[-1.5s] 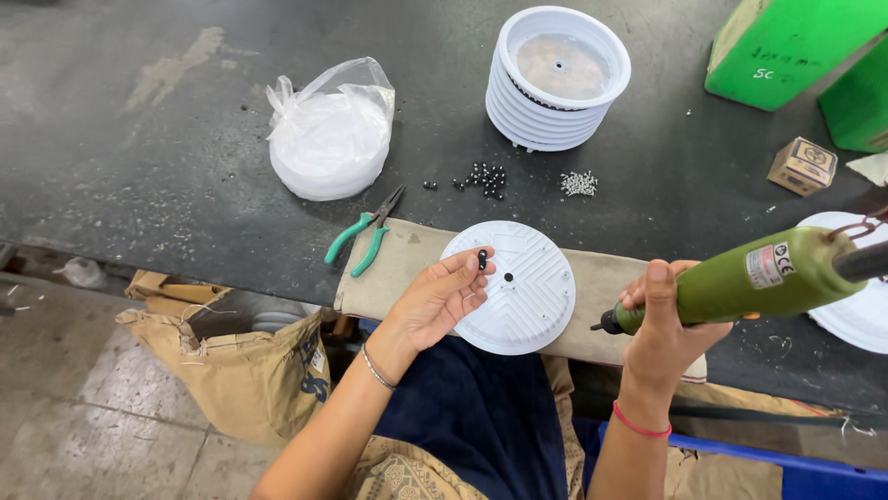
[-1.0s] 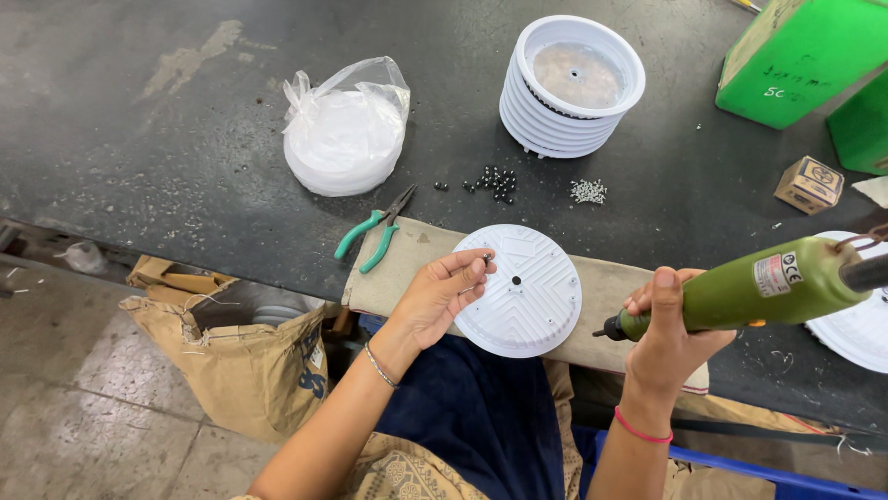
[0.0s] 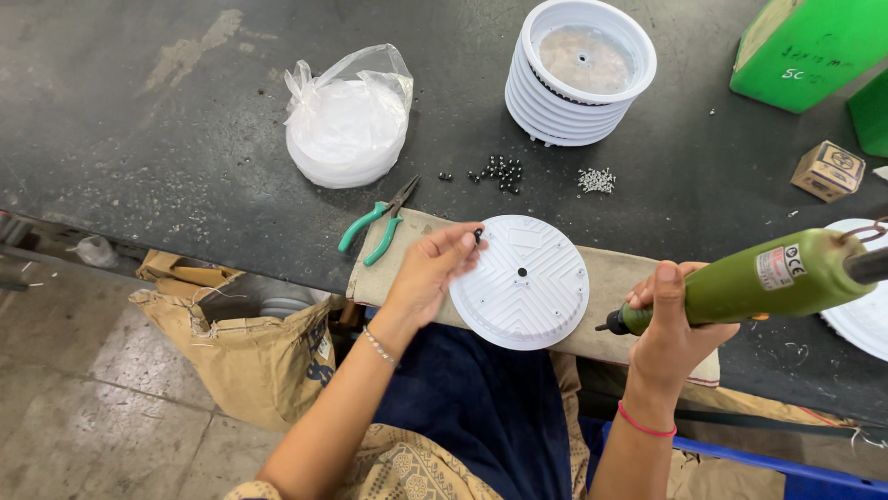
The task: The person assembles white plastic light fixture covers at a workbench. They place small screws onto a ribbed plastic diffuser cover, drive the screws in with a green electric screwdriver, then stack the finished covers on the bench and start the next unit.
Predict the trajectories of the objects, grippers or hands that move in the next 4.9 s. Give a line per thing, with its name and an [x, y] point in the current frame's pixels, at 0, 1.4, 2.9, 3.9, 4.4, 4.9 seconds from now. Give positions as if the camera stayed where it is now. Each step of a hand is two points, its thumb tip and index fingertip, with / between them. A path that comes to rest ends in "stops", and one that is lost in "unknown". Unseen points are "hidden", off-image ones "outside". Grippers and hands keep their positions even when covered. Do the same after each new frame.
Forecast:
green electric screwdriver: [742, 283] [747, 272] [771, 292] [755, 276] [663, 227] [616, 202]
white ribbed round fixture housing: [520, 281] [520, 281] [520, 281] [520, 281] [502, 277] [490, 271]
small black clip with screws: hidden [486, 183] [519, 283] [522, 282] [510, 281] [495, 275]
left hand: [469, 239]/[479, 229] [479, 190]/[478, 183] [510, 288]/[513, 281] [483, 308]/[517, 277] [472, 312]/[504, 276] [464, 304]/[490, 270]
right hand: [666, 262]/[664, 282] [765, 317]/[673, 261] [855, 363]/[712, 303] [802, 333]/[692, 287] [592, 208]/[600, 221] [555, 190]/[565, 200]

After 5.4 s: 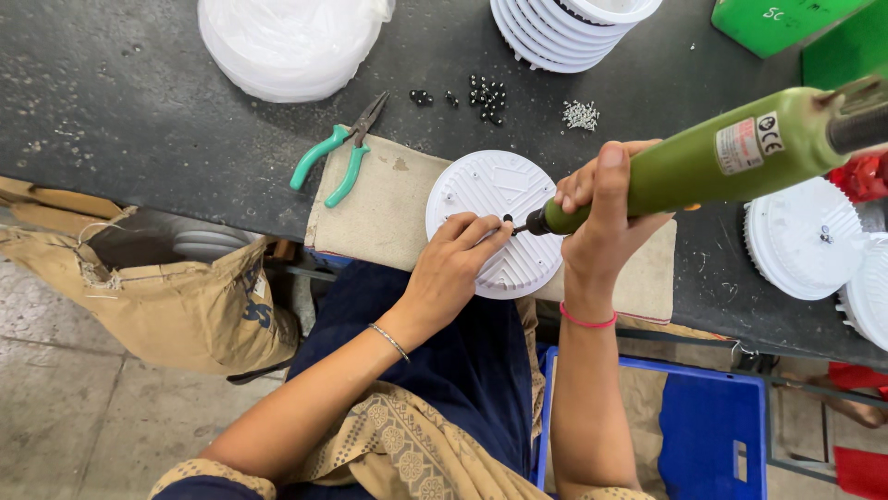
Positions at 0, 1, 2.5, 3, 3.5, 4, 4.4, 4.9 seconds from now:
green electric screwdriver: [680, 169] [713, 194] [684, 183] [687, 194] [686, 197] [721, 217] [691, 194] [679, 177]
white ribbed round fixture housing: [499, 224] [501, 227] [499, 230] [502, 236] [503, 238] [506, 242] [503, 235] [504, 231]
left hand: [477, 259]/[504, 225] [477, 262]/[507, 228] [478, 264]/[505, 232] [476, 272]/[508, 240] [476, 273]/[508, 241] [467, 261]/[494, 222] [467, 239]/[459, 193] [466, 247]/[453, 182]
right hand: [613, 149]/[613, 159] [764, 243]/[640, 198] [707, 224]/[610, 177] [698, 230]/[603, 185] [704, 232]/[611, 178] [734, 253]/[625, 196] [715, 235]/[610, 186] [710, 220]/[606, 175]

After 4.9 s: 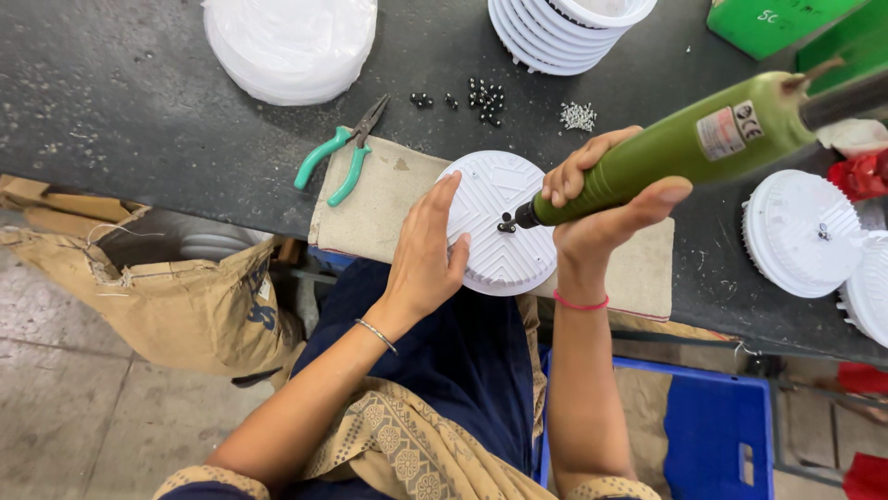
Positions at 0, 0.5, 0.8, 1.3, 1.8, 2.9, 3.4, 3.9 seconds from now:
green electric screwdriver: [659, 156] [695, 174] [677, 163] [655, 161] [781, 88] stops
white ribbed round fixture housing: [499, 222] [504, 225] [502, 221] [500, 227] [508, 235] [479, 222] [545, 223] [544, 219]
clear plastic bag of white discs: [290, 42] [290, 42] [290, 42] [290, 42] [290, 42] [290, 42] [290, 42] [347, 28]
left hand: [463, 239]/[449, 173] [468, 242]/[457, 180] [469, 238]/[455, 173] [469, 242]/[451, 174] [450, 299]/[450, 285] [431, 279]/[454, 267] [472, 244]/[495, 239] outside
right hand: [694, 201]/[597, 163] [715, 220]/[611, 177] [701, 212]/[602, 172] [673, 206]/[592, 162] [628, 190]/[601, 177] [617, 218]/[595, 220] [605, 218]/[609, 212] [623, 211]/[619, 215]

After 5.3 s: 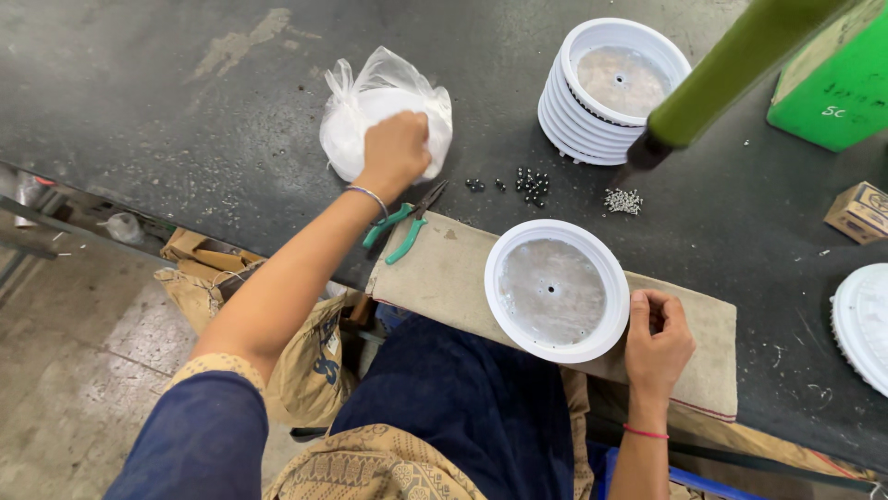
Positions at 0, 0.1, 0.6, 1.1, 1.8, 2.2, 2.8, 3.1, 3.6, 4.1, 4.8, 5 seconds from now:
smooth white diffuser disc: hidden hidden hidden [383, 58] [466, 274] [469, 360] [486, 362] [491, 388] [495, 369] [493, 357] [492, 370] [507, 358]
clear plastic bag of white discs: [386, 122] [382, 119] [364, 115] [369, 131] stops
left hand: [421, 146]/[420, 135] [411, 121]/[407, 113] [356, 59]/[369, 7] [323, 96]/[304, 72] [395, 270]/[393, 245] [428, 344]/[438, 312] [428, 343]/[429, 328] [441, 366]/[452, 334] [424, 342]/[429, 324] [425, 338]/[428, 316] [428, 341]/[442, 323] [433, 333]/[452, 303]
right hand: [639, 293]/[642, 293] [638, 294]/[642, 294] [635, 291]/[638, 294] [658, 294]/[658, 293] [512, 309]/[528, 280] [520, 393]/[531, 371] [540, 419]/[546, 402] [532, 424]/[540, 410] [546, 426]/[563, 386] [553, 415]/[559, 398] [550, 423]/[561, 393] [558, 410]/[567, 387]

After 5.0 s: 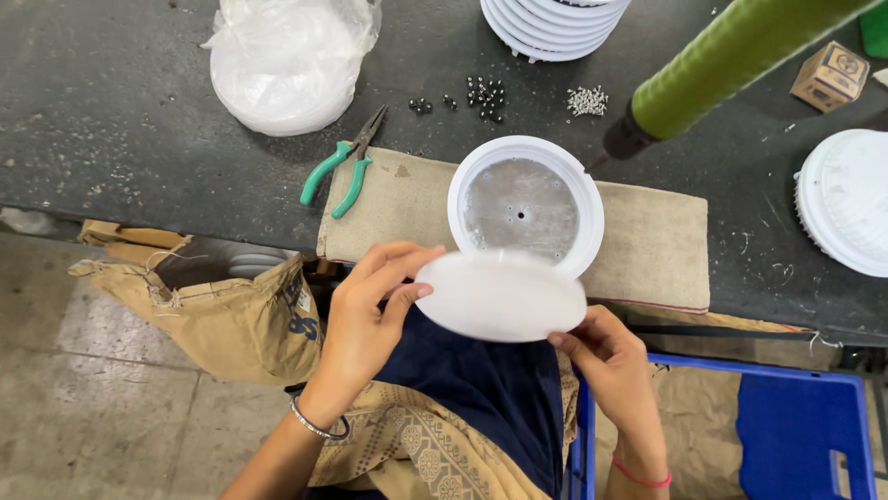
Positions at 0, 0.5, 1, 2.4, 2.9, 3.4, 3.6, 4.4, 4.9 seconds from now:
white ribbed round fixture housing: [524, 208] [524, 208] [540, 200] [557, 233] [512, 256] [489, 267] [486, 268] stops
smooth white diffuser disc: [499, 296] [530, 224] [535, 207] [535, 255] hidden hidden hidden hidden hidden
left hand: [420, 288]/[435, 253] [470, 214]/[465, 186] [481, 198]/[477, 171] [502, 259]/[516, 204] [491, 296]/[513, 275] [481, 312]/[493, 294] [481, 316]/[487, 295] [480, 320]/[483, 297] [478, 317]/[480, 297]
right hand: [555, 333]/[560, 310] [601, 247]/[602, 226] [597, 228]/[604, 207] [567, 264]/[605, 208] [527, 299]/[535, 269] [508, 311]/[514, 282] [505, 316]/[511, 282] stops

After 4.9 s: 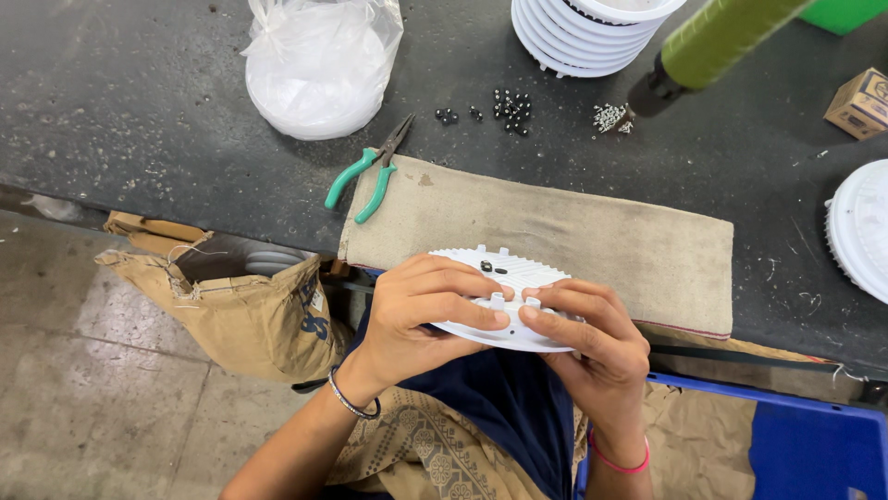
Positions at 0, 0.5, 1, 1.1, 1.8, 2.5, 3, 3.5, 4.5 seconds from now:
white ribbed round fixture housing: [505, 299] [504, 294] [505, 295] [505, 295] [506, 296] [506, 298] [518, 254] [476, 204] [558, 254]
left hand: [496, 341]/[500, 322] [483, 328]/[496, 311] [482, 330]/[500, 316] [481, 330]/[499, 316] [486, 331]/[499, 313] [484, 329]/[500, 314] [482, 277]/[488, 251] [450, 192]/[438, 164] [532, 278]/[553, 251]
right hand: [519, 339]/[527, 307] [516, 332]/[519, 300] [518, 334]/[521, 303] [518, 336]/[520, 302] [517, 335]/[523, 302] [515, 337]/[523, 303] [537, 290]/[613, 225] [485, 256]/[566, 206] [624, 124]/[629, 119]

